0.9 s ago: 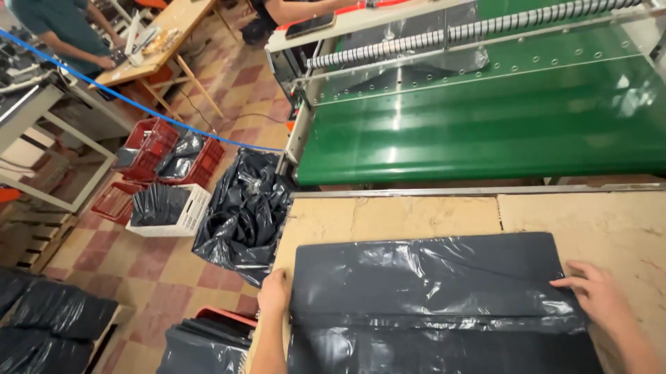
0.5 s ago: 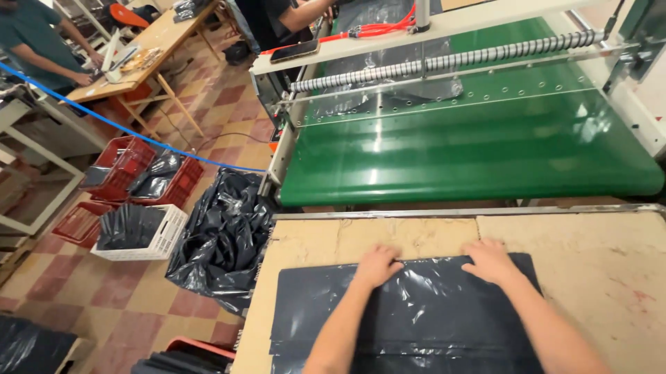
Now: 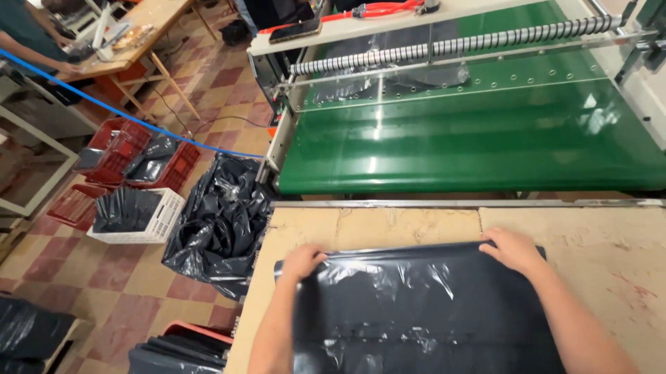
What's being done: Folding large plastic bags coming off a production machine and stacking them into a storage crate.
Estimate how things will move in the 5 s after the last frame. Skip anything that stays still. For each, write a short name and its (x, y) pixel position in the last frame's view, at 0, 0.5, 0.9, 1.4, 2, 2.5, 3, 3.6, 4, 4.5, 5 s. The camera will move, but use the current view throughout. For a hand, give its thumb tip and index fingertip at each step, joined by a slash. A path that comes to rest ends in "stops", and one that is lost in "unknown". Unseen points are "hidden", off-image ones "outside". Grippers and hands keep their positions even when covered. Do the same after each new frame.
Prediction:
black plastic bag bundle: (421, 317) (424, 314) (421, 337) (422, 335) (422, 335) (421, 340) (431, 367) (489, 352) (492, 360) (482, 351) (483, 351)
left hand: (326, 254)/(324, 251) (281, 258)/(284, 253) outside/(288, 370) outside/(325, 343) (375, 343)/(360, 299) outside/(333, 364) outside (410, 323)/(404, 329) (441, 329)/(425, 322) (462, 302)/(458, 299) (441, 326)/(426, 319)
right hand: (481, 245)/(482, 239) (527, 234)/(528, 231) outside outside/(510, 351) (456, 314)/(472, 286) outside/(378, 355) outside outside outside outside (501, 300)/(516, 284)

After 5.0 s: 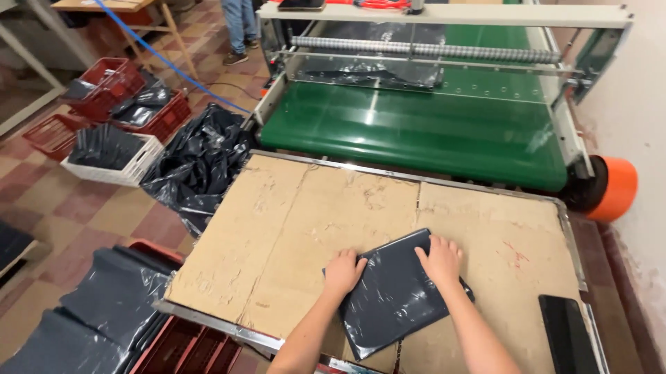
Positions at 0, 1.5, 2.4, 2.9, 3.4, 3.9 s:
black plastic bag bundle: (398, 293) (322, 274) outside outside outside outside
left hand: (366, 259)/(356, 256) (231, 321)/(227, 311) outside (11, 360)/outside (57, 348)/(21, 347) (48, 360)/(19, 361)
right hand: (417, 247)/(432, 239) (350, 310)/(364, 304) (65, 347)/(56, 334) (59, 351)/(26, 344) (75, 360)/(50, 342) (80, 355)/(64, 340)

